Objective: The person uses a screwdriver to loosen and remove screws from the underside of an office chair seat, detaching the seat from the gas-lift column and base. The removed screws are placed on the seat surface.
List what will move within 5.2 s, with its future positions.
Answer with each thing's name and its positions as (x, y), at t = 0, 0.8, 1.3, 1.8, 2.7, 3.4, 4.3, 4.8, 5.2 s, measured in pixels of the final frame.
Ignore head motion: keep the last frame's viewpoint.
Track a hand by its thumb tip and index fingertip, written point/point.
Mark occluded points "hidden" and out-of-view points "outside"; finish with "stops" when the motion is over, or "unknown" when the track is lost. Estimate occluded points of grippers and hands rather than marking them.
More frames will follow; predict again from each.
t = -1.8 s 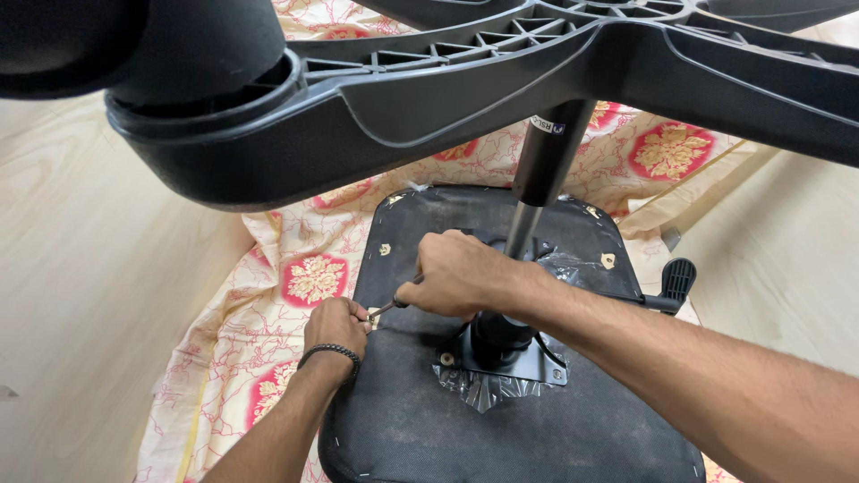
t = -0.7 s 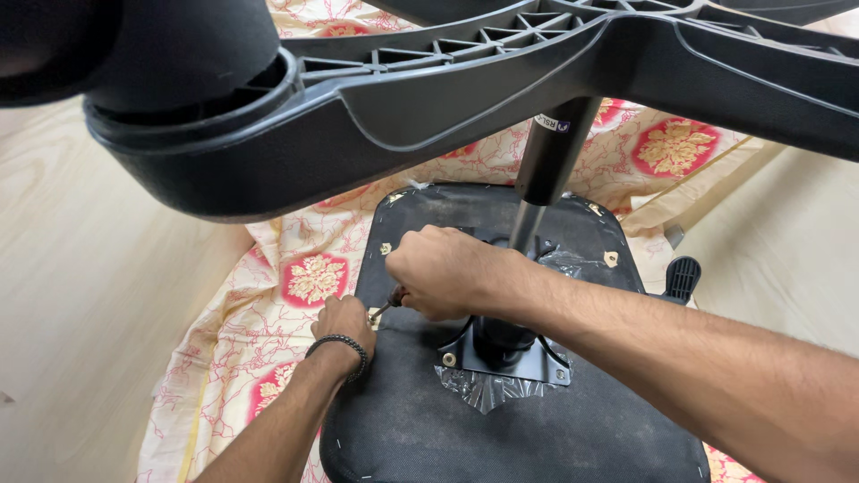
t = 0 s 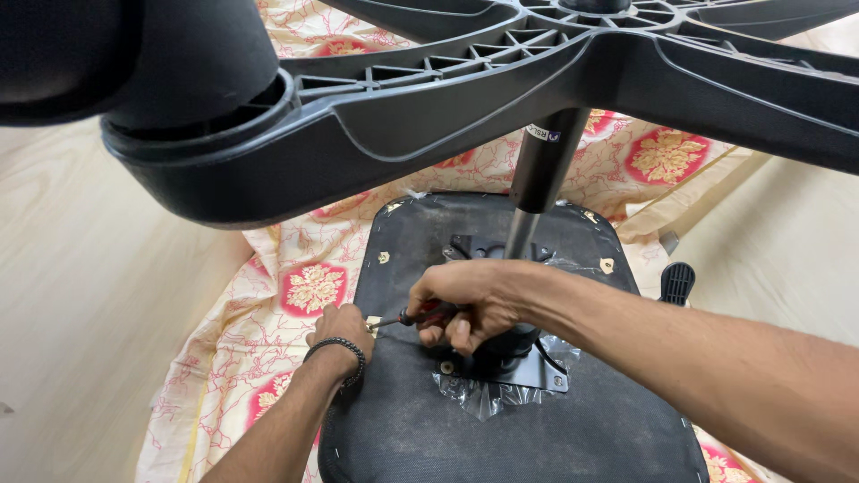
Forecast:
black and red screwdriver: (413, 317) (447, 270) (466, 262) stops
left hand: (365, 335)/(359, 329) (357, 330)/(371, 319) (366, 332)/(368, 318) (369, 325)/(362, 325) (377, 322)/(364, 323) (372, 330)/(370, 323) (363, 320)/(368, 321) (360, 318)/(368, 311) (370, 330)/(365, 322)
right hand: (408, 308)/(426, 321) (485, 285)/(462, 269) (497, 277)/(474, 254) (494, 278)/(473, 256) (491, 279)/(470, 252) (491, 279)/(469, 256) stops

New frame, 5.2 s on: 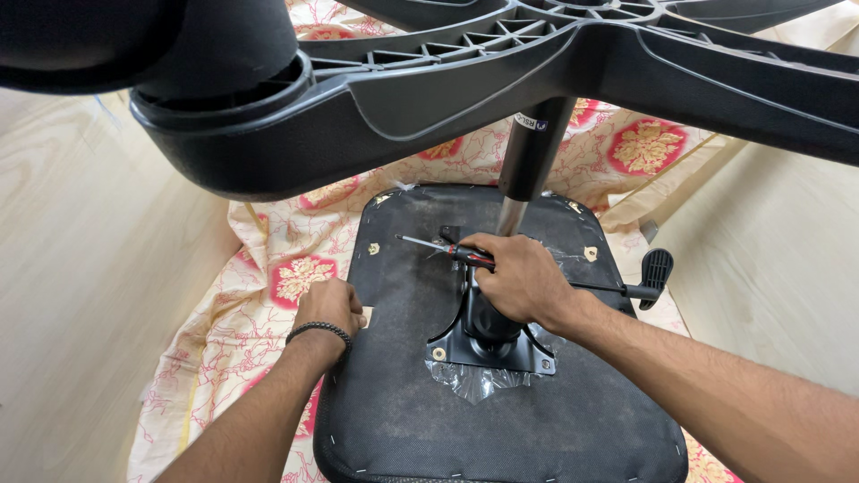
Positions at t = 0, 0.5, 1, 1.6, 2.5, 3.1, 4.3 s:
black and red screwdriver: (451, 250) (450, 250) (448, 250) (449, 251) (451, 250) (452, 252) (613, 282)
left hand: (362, 322)/(357, 314) (362, 318)/(355, 305) (361, 314)/(354, 320) (374, 313)/(353, 323) (354, 322)/(351, 317) (356, 314)/(351, 314) (472, 278)/(460, 293)
right hand: (482, 267)/(461, 251) (479, 267)/(459, 251) (479, 269)/(461, 252) (479, 271)/(461, 253) (480, 270)/(464, 251) (481, 270)/(464, 250) (631, 307)/(642, 286)

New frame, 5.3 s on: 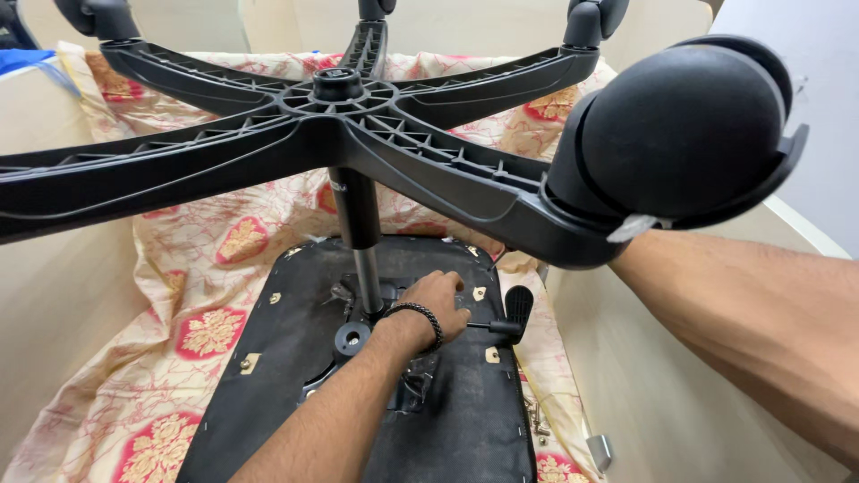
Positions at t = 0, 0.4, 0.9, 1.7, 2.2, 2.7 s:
black and red screwdriver: hidden hidden (506, 230) (493, 228) (483, 220) (480, 222)
left hand: (462, 313)/(456, 287) (473, 299)/(468, 275) (470, 315)/(467, 292) (474, 302)/(457, 282) (466, 289)/(458, 278) (464, 293)/(458, 277)
right hand: (527, 227)/(537, 221) (519, 235)/(529, 229) (513, 226)/(524, 222) (491, 220)/(498, 213) (482, 212)/(493, 211) (479, 212)/(489, 213)

